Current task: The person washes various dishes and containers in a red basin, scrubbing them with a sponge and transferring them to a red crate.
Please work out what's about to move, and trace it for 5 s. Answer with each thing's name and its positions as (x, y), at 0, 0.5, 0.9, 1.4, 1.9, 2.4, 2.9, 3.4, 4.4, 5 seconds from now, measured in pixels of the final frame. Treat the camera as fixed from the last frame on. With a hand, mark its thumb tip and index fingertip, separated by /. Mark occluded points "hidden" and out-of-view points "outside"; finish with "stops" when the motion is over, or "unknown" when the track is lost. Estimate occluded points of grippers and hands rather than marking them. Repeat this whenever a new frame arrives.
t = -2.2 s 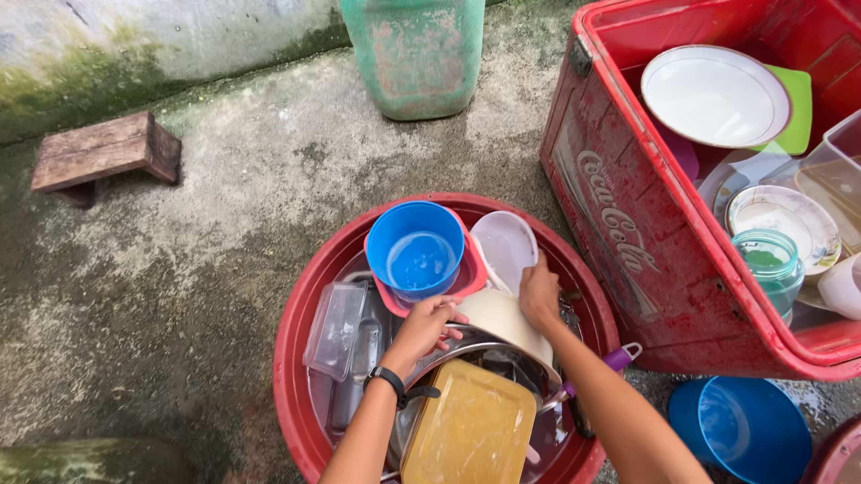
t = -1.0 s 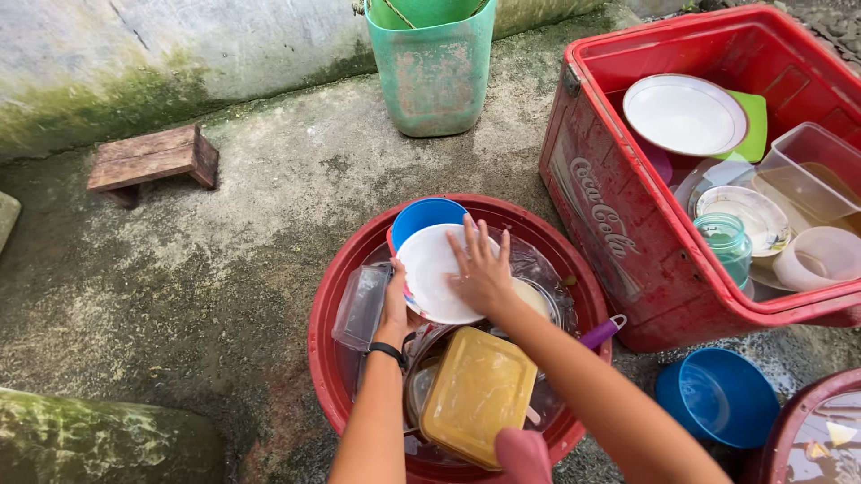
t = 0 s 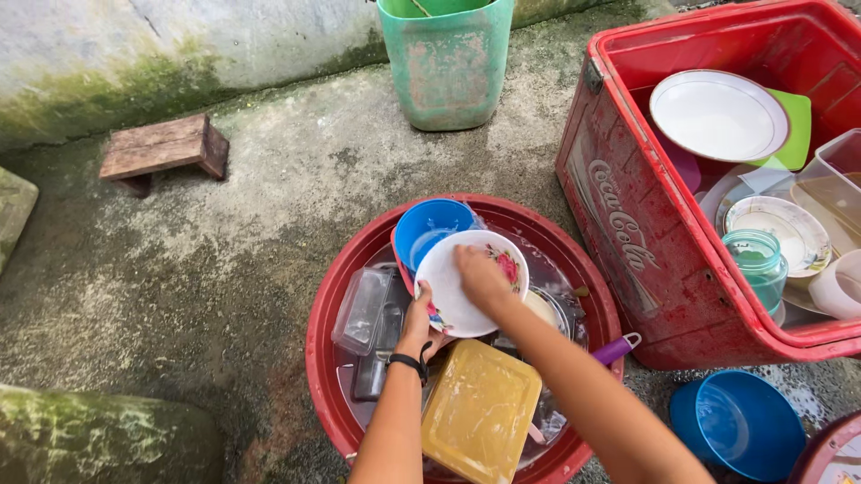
white bowl with pink flowers: (471, 282) (441, 250) (442, 254) (415, 232) (392, 243) (374, 250) (380, 228) (416, 223) (404, 224) (465, 245)
blue plastic tub: (429, 229) (429, 229) (429, 229) (429, 229) (429, 229) (440, 251) (428, 221) (449, 240) stops
left hand: (424, 279)/(443, 282) (406, 256)/(417, 214) (415, 240)/(412, 223) (384, 219)/(388, 210) (382, 228)/(360, 214) (369, 235)/(344, 223) (376, 216)/(351, 202) (385, 193)/(401, 197) (362, 214)/(378, 210) (413, 226)/(431, 229)
right hand: (467, 271)/(461, 249) (510, 263)/(508, 243) (542, 251)/(529, 250) (405, 281)/(402, 273) (443, 290)/(451, 281) (422, 292)/(445, 286) (442, 265)/(435, 269) (520, 230)/(512, 231) (430, 233)/(440, 222) (503, 217)/(496, 201)

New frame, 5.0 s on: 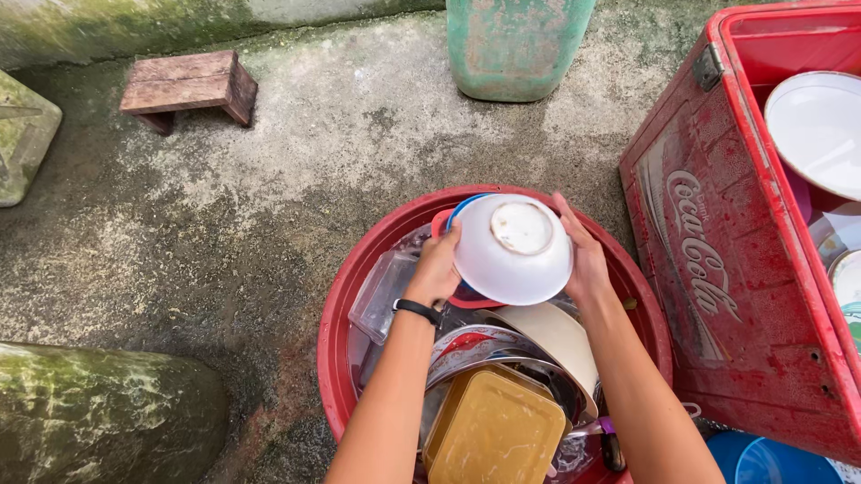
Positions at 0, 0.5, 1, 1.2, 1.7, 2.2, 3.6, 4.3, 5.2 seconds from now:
white bowl with pink flowers: (513, 249) (490, 238) (512, 205) (506, 198) (484, 219) (498, 200) (475, 239) (472, 239) (486, 217)
left hand: (456, 219)/(476, 225) (456, 227)/(470, 227) (488, 206)/(496, 190) (462, 204)/(467, 191) (437, 201)/(453, 198) (429, 219)/(439, 207) (419, 213)/(436, 211) (415, 202)/(440, 208) (419, 194)/(450, 199)
right hand: (564, 224)/(557, 201) (578, 236)/(560, 234) (548, 162)/(535, 146) (568, 231)/(549, 228) (564, 206)/(553, 219) (460, 238)/(447, 203) (548, 190)/(515, 189) (588, 271)/(572, 259) (453, 254)/(444, 216)

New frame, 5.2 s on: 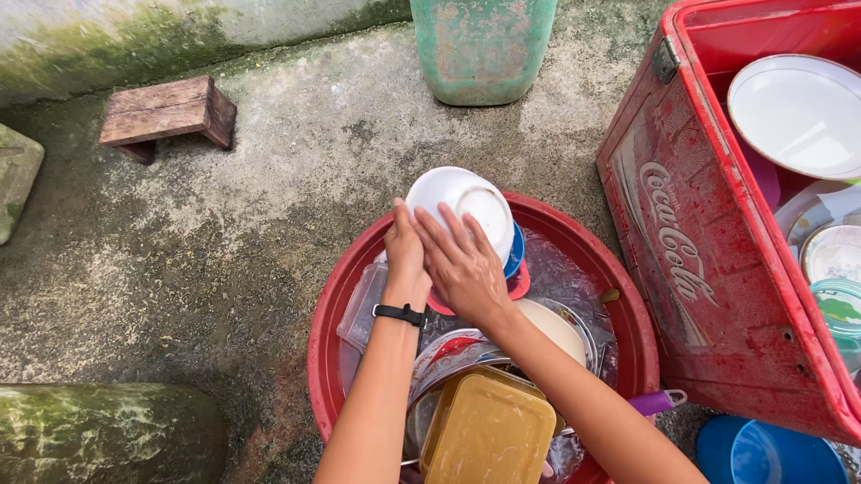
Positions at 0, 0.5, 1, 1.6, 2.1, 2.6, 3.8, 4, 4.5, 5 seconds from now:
white bowl with pink flowers: (461, 219) (468, 240) (454, 245) (451, 217) (477, 206) (554, 241) (803, 231) (803, 231) (803, 231) hidden
blue plastic tub: (767, 452) (767, 452) (767, 452) (767, 452) (767, 452) (767, 452) (751, 444) (721, 438) (728, 445) (459, 247)
left hand: (396, 201)/(428, 204) (412, 203)/(440, 218) (400, 211)/(429, 220) (396, 231)/(423, 204) (402, 186)/(430, 178) (490, 244)/(503, 246) (827, 389)/(827, 372) (759, 401)/(762, 387) (641, 324)/(631, 329) (418, 298)/(405, 252)
right hand: (430, 258)/(418, 221) (503, 200)/(492, 210) (556, 239)/(552, 245) (466, 199)/(467, 161) (456, 169)/(460, 145) (621, 189)/(621, 221) (728, 467)/(750, 452) (687, 479)/(705, 453) outside/(696, 482) (554, 324)/(559, 293)

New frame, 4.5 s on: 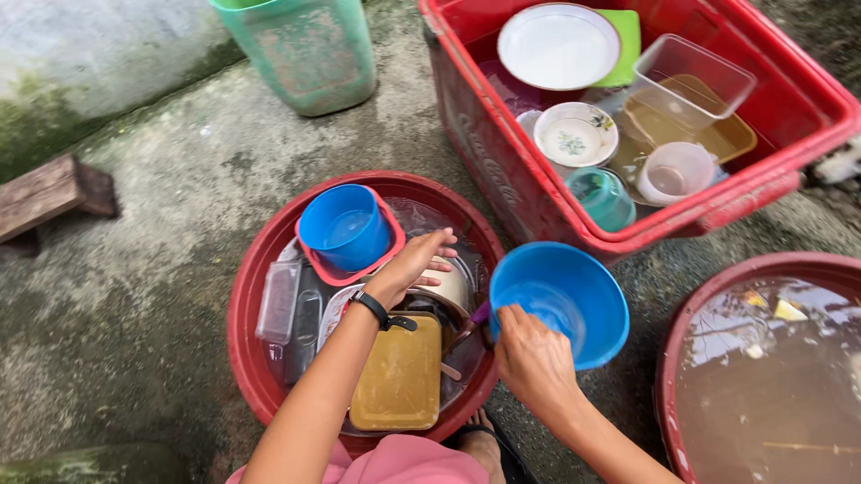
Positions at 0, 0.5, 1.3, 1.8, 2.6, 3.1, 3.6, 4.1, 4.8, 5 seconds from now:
blue plastic tub: (558, 305) (327, 230) (279, 232) (311, 203) (277, 219) (165, 290) (172, 269) (262, 250) (266, 256) (272, 252)
blue plastic tub: (344, 227) (344, 227) (344, 227) (344, 227) (344, 227) (344, 227) (351, 231) (296, 183) (239, 184) (271, 164)
left hand: (445, 232)/(454, 242) (286, 271)/(269, 241) (246, 256)/(203, 226) (256, 253)/(220, 265) (262, 275)/(226, 270) (167, 310)/(169, 311) (165, 300)/(164, 291) (283, 261)/(289, 257) (283, 264)/(291, 257) (271, 272)/(283, 250)
right hand: (502, 338)/(501, 323) (383, 252)/(378, 228) (284, 201)/(274, 207) (339, 214)/(335, 196) (307, 224)/(306, 195) (262, 250)/(269, 224) (376, 266)/(369, 264) (331, 219)/(327, 220) (290, 233)/(285, 218) (310, 206)/(296, 206)

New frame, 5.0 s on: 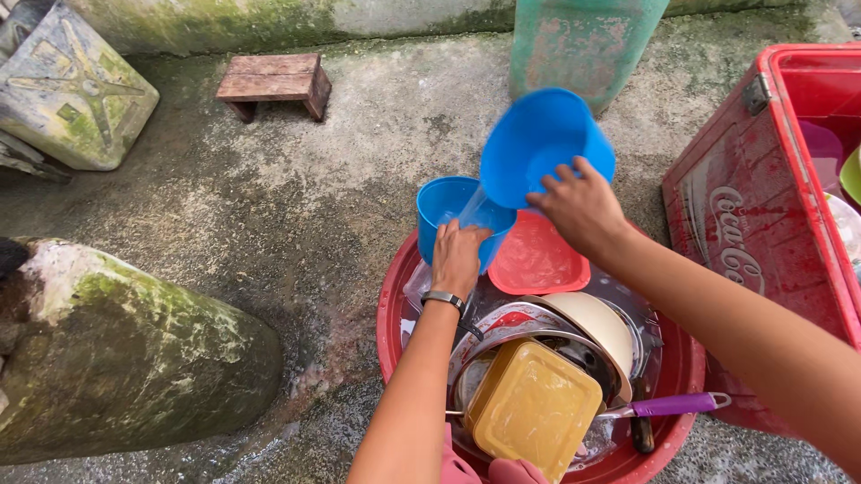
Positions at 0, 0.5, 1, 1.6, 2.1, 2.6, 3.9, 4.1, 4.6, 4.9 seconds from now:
blue plastic tub: (460, 222) (486, 225) (478, 227) (531, 233) (531, 224) (497, 199) (477, 187) (590, 165) (647, 200) (634, 200)
blue plastic tub: (545, 151) (551, 251) (558, 228) (558, 228) (558, 228) (558, 228) (558, 228) (558, 228) (558, 228) (551, 221)
left hand: (470, 246)/(492, 232) (475, 241)/(496, 238) (445, 252)/(428, 218) (479, 263)/(468, 209) (478, 247)/(470, 193) (474, 237)/(478, 230) (475, 230)/(467, 215) (530, 248)/(526, 217) (517, 288)/(526, 274) (542, 293)/(540, 282)
right hand: (557, 209)/(538, 201) (530, 266)/(524, 243) (474, 287)/(468, 274) (482, 212)/(469, 215) (515, 224)/(521, 232) (477, 216)/(471, 240) (509, 229)/(501, 229) (587, 209)/(572, 211) (655, 222)/(634, 237) (643, 229)/(635, 235)

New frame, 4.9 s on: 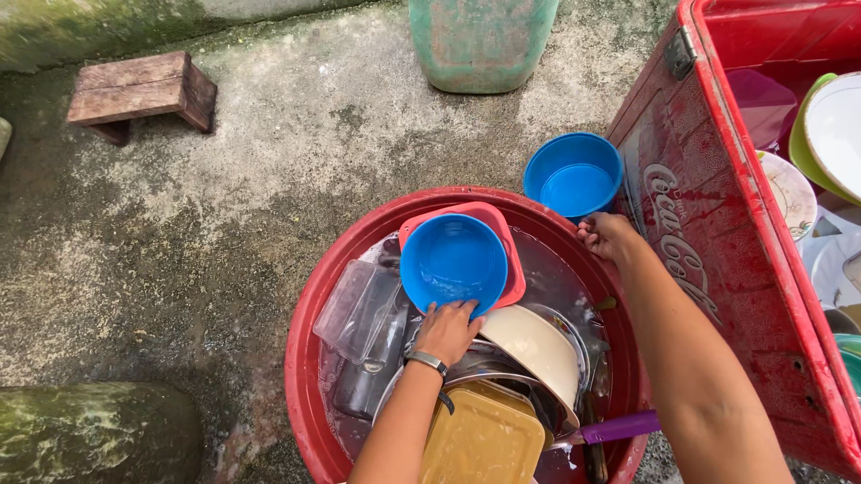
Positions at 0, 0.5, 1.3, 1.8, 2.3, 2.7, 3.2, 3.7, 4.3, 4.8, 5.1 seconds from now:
blue plastic tub: (453, 265) (455, 261) (457, 260) (458, 263) (464, 273) (486, 262) (455, 333) (467, 326) (413, 270) (433, 326) (419, 315)
left hand: (479, 317)/(477, 301) (467, 310)/(460, 293) (438, 302)/(413, 283) (432, 294)/(413, 271) (422, 258)/(418, 257) (465, 264)/(457, 258) (419, 293)/(386, 268) (417, 282)/(393, 260) (366, 282)/(396, 269) (379, 270)/(395, 254) (373, 270)/(386, 260)
right hand: (586, 210)/(579, 219) (467, 314)/(458, 295) (449, 295)/(458, 275) (449, 300)/(463, 285) (462, 305)/(471, 283) (509, 294)/(484, 281) (469, 293)/(474, 285) (443, 221)/(414, 228) (495, 254)/(474, 235) (559, 287)/(549, 276) (581, 298)/(563, 295)

